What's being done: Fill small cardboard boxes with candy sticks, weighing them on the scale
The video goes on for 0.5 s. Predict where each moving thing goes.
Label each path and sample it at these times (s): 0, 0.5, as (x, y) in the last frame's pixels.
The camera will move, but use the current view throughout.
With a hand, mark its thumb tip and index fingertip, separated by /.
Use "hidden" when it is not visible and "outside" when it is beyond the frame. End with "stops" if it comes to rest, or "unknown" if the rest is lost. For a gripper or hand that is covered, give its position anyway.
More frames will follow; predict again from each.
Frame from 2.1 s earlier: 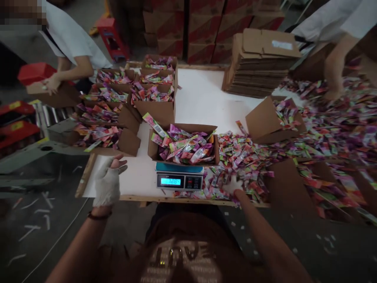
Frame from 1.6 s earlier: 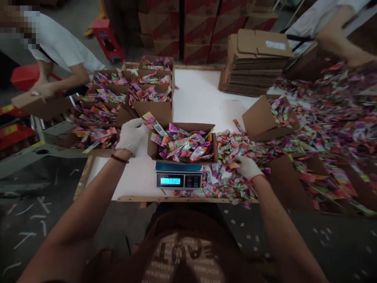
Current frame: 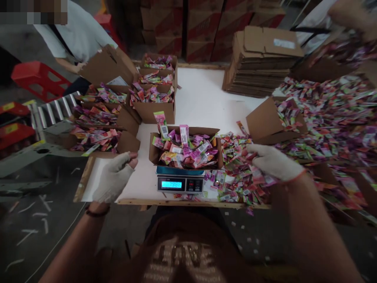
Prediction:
handful of pink and red candy sticks: (247, 156) (193, 159)
left hand: (138, 159)/(137, 156) (133, 122)/(135, 125)
right hand: (254, 162)/(243, 159) (220, 137)/(211, 127)

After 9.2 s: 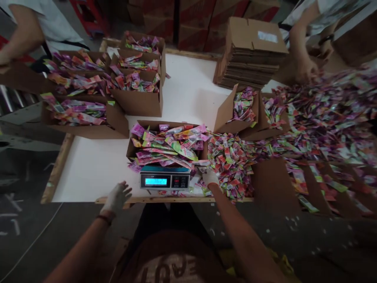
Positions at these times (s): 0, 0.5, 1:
small bunch of purple candy sticks: (203, 175) (187, 137) (187, 135)
left hand: (124, 181)/(125, 182) (132, 199)/(133, 197) (120, 209)/(119, 208)
right hand: (204, 175)/(203, 173) (213, 159)/(216, 149) (211, 180)/(211, 181)

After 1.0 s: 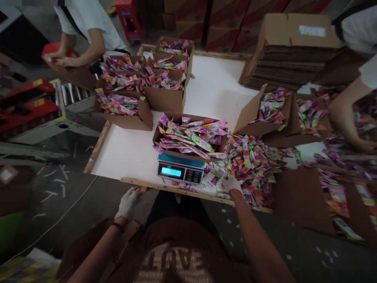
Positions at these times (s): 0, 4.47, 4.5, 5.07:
handful of pink candy sticks: hidden (252, 149) (251, 146) (199, 139)
left hand: (140, 188)/(139, 187) (150, 159)/(143, 158) (150, 159)/(144, 158) (135, 168)/(135, 169)
right hand: (225, 179)/(224, 180) (256, 158)/(248, 153) (256, 155)/(247, 149) (201, 149)/(190, 135)

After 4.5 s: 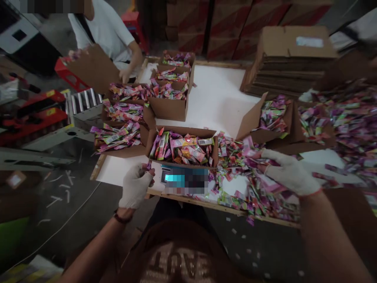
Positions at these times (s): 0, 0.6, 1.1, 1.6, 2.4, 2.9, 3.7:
handful of pink candy sticks: (254, 156) (202, 150) (190, 154) (190, 154) (190, 154) (190, 154) hidden
bunch of pink and green candy sticks: hidden hidden (216, 182) (239, 151) (184, 139) (184, 139) hidden
handful of multicolored candy sticks: hidden hidden hidden hidden (218, 177) (261, 155) hidden
left hand: (155, 168)/(149, 167) (140, 177)/(140, 178) (129, 159)/(131, 160) (161, 140)/(161, 141) (132, 180)/(132, 176) (151, 159)/(152, 155) (181, 143)/(187, 131)
right hand: (260, 164)/(251, 158) (205, 159)/(193, 144) (218, 185)/(216, 180) (235, 161)/(232, 152) (220, 178)/(219, 178) (254, 161)/(258, 159) unknown

